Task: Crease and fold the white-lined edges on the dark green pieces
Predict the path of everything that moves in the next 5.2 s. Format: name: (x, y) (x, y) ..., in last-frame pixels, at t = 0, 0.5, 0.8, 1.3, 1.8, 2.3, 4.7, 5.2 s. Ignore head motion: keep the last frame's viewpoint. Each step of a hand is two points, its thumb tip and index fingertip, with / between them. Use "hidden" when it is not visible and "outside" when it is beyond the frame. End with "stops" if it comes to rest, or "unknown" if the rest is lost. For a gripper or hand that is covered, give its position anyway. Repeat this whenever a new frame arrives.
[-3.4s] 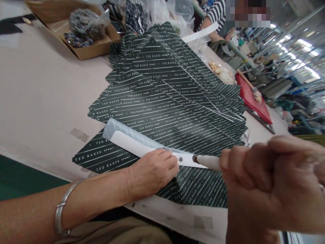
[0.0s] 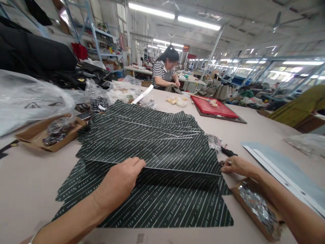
white-handled awl tool: (229, 163) (251, 168) (205, 213) (186, 206) (185, 207) (185, 221) hidden outside
dark green striped piece with white-lined edge: (150, 191) (154, 222) outside outside outside outside hidden hidden
left hand: (134, 167)/(142, 170) (143, 190)/(145, 186) (147, 201)/(147, 200) (154, 217)/(159, 213) (157, 219)/(164, 214) (162, 217)/(163, 216) unknown
right hand: (222, 170)/(229, 172) (231, 166)/(229, 166) (181, 209)/(182, 209) (165, 209)/(166, 211) (167, 210)/(165, 214) (171, 213)/(166, 203) (258, 210)/(259, 214) (265, 208)/(268, 211)

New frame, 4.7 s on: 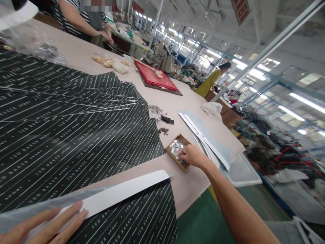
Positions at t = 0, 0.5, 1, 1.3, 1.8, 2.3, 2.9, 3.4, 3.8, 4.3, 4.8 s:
white-handled awl tool: hidden (204, 169) (193, 174) (132, 180) (101, 195) (83, 232) (95, 199) (86, 203) (73, 213) outside (4, 239)
dark green striped piece with white-lined edge: hidden hidden hidden (119, 220) (127, 217) (126, 215) (128, 216) (135, 220) (132, 218) (129, 219) (133, 202)
small silver metal washer: hidden hidden (176, 155) (111, 196) (82, 212) (85, 211) (85, 211) (85, 211) (85, 211) hidden hidden
right hand: (180, 158)/(181, 160) (184, 155)/(185, 156) (173, 158)/(175, 155) (108, 196)/(114, 196) (84, 211)/(80, 219) (95, 179)/(90, 178) (116, 154)/(114, 166) (111, 155)/(105, 170) (104, 165)/(92, 184) outside outside

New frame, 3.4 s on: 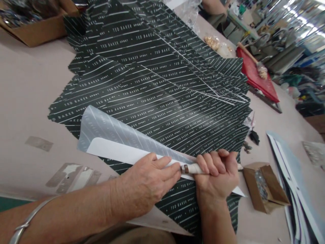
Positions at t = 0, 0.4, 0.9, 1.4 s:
white-handled awl tool: (196, 169) (203, 175) (212, 212) (200, 170)
dark green striped piece with white-lined edge: (170, 190) (170, 187) (168, 186) (173, 176)
left hand: (171, 182)/(180, 173) (171, 183)/(181, 175) (173, 183)/(177, 178) (167, 183)/(175, 178)
right hand: (237, 148)/(225, 157) (247, 159)/(231, 168) (190, 175)/(180, 182) (176, 150)/(168, 161)

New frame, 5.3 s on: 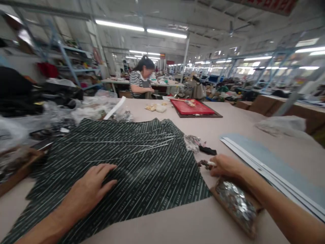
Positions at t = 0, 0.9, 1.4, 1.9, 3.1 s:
white-handled awl tool: (211, 163) (212, 156) (220, 229) outside outside
dark green striped piece with white-lined edge: (122, 159) (115, 169) (117, 201) outside outside
left hand: (113, 180)/(114, 168) (110, 172)/(112, 167) (98, 186)/(107, 190) outside outside
right hand: (212, 173)/(212, 170) (207, 161)/(209, 164) (194, 221)/(193, 216) outside outside

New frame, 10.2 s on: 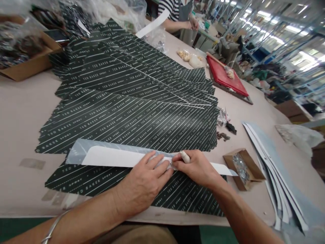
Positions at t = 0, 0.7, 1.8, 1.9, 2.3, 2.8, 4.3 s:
white-handled awl tool: (185, 157) (179, 153) (209, 166) (213, 168) (190, 160) (183, 159) (165, 158)

